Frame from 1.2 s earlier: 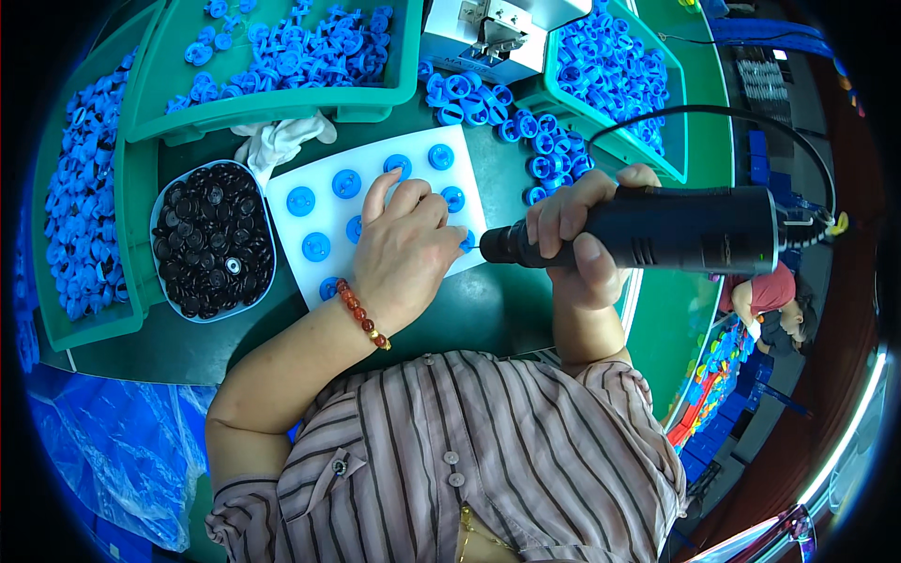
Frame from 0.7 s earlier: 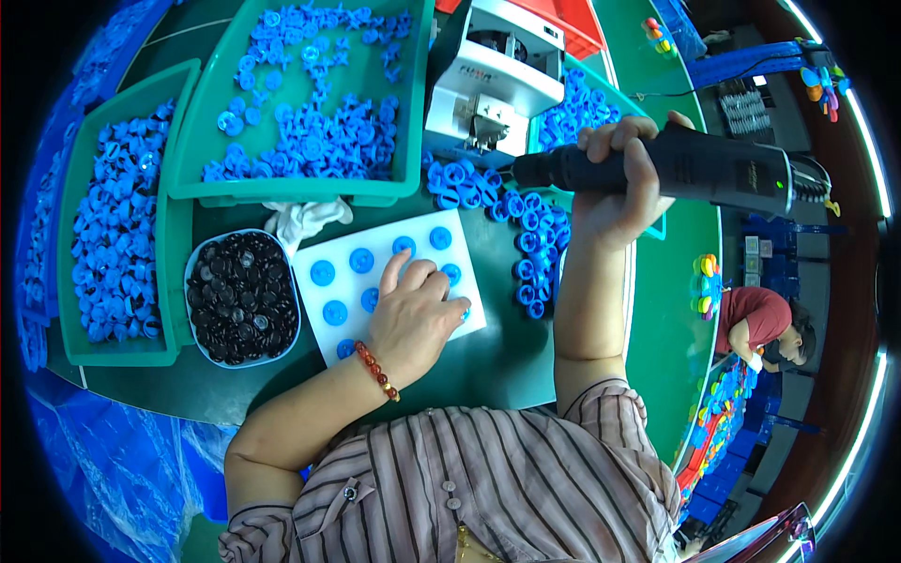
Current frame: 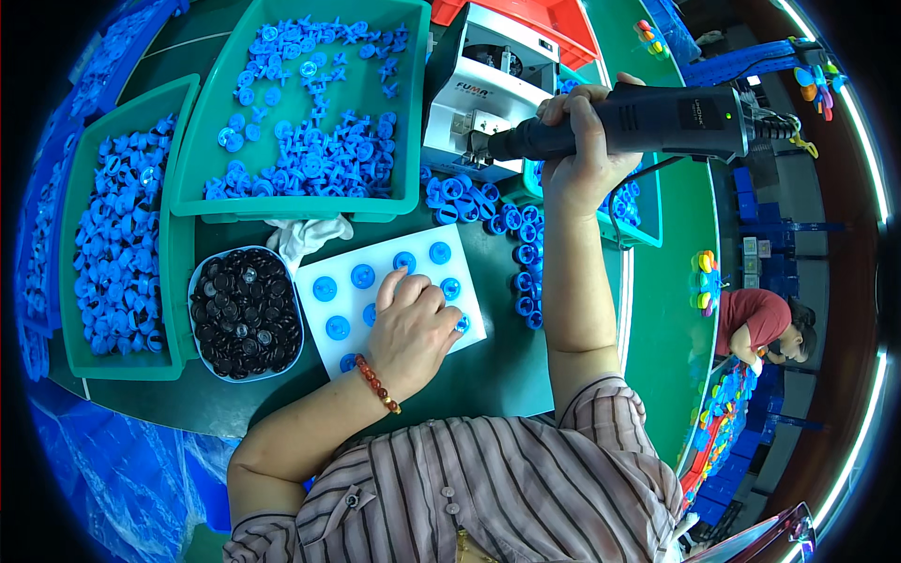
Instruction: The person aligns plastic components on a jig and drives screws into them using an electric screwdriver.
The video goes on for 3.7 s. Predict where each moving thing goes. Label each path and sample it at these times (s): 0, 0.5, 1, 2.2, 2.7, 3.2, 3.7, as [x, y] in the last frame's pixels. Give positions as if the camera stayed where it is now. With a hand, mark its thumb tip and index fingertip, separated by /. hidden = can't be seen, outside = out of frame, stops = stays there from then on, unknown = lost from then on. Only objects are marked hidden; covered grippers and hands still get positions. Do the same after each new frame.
black electric screwdriver: [626, 121] [636, 185] [621, 288] [608, 314] [598, 318] [597, 318] [698, 321]
left hand: [454, 335]/[456, 322] [453, 337]/[459, 323] [464, 329]/[461, 314] [455, 333]/[456, 322] [454, 335]/[455, 323] [455, 334]/[455, 324] [467, 346]/[483, 317]
right hand: [571, 101]/[616, 74] [607, 172]/[639, 123] [628, 297]/[646, 223] [574, 331]/[615, 255] [550, 331]/[598, 260] [545, 334]/[590, 267] [682, 317]/[693, 306]

